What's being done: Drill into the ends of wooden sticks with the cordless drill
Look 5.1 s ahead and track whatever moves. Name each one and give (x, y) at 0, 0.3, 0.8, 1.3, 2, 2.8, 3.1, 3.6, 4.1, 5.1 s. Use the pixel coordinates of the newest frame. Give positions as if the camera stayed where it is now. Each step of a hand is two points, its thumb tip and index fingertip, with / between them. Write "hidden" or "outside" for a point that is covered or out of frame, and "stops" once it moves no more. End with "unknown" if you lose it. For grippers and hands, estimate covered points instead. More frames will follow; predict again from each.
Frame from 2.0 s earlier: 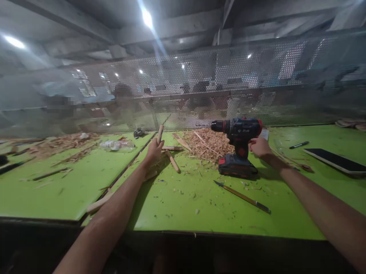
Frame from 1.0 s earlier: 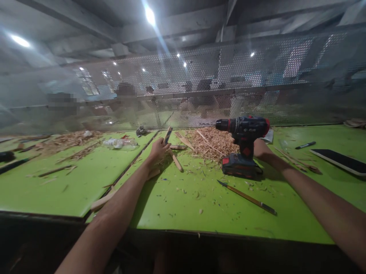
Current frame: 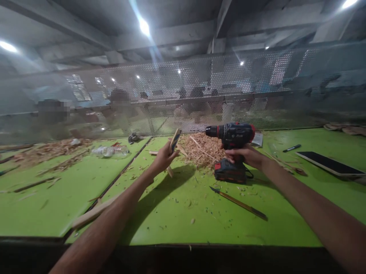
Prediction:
flat wooden stick with a dark side: (174, 143) (180, 146) (181, 146) (186, 151) (175, 137) (176, 135) stops
left hand: (178, 151)/(174, 150) (183, 154)/(176, 153) (192, 153)/(186, 150) (192, 159)/(187, 159) (180, 143)/(171, 144) (182, 136)/(168, 139) (180, 137)/(169, 140) (179, 137)/(169, 141) (177, 137)/(170, 140) (172, 135)/(169, 139)

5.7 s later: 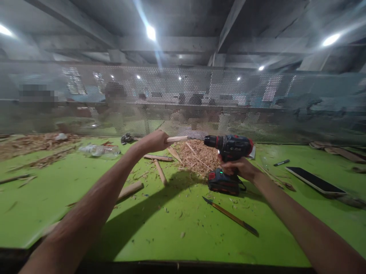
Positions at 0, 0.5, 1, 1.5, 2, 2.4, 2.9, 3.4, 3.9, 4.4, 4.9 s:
left hand: (170, 142)/(163, 147) (167, 141)/(160, 146) (166, 140)/(159, 146) (162, 139)/(158, 144) (164, 137)/(158, 143) (163, 137)/(159, 144) (161, 139)/(157, 144) (159, 138)/(157, 146) (161, 138)/(158, 145) stops

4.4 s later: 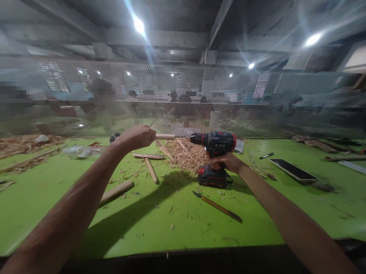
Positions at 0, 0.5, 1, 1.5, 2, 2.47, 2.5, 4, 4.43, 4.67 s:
flat wooden stick with a dark side: (160, 136) (160, 136) (159, 136) (159, 136) (158, 138) (147, 137) (148, 139) (170, 182) (172, 185) (172, 185)
left hand: (151, 136)/(147, 142) (151, 135)/(148, 142) (151, 136)/(146, 143) (150, 135)/(146, 143) (148, 136)/(145, 143) (145, 141)/(141, 145) (146, 141)/(141, 146) (177, 192)/(172, 192) (175, 194)/(173, 194) (174, 195)/(172, 194)

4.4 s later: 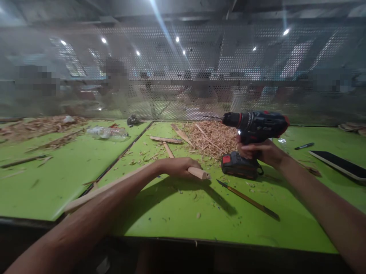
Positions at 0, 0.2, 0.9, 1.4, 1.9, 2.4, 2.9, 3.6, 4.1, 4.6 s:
flat wooden stick with a dark side: (194, 171) (194, 172) (183, 146) (175, 146) (176, 146) (180, 149) (180, 148) (185, 146) (190, 157) (192, 156)
left hand: (198, 181)/(195, 181) (197, 182)/(194, 181) (197, 160)/(186, 160) (184, 136)/(181, 116) (181, 131)/(175, 128) (185, 136)/(177, 129) (183, 133)/(176, 128) (183, 136)/(179, 125) (175, 136)/(175, 132) (198, 134)/(202, 136)

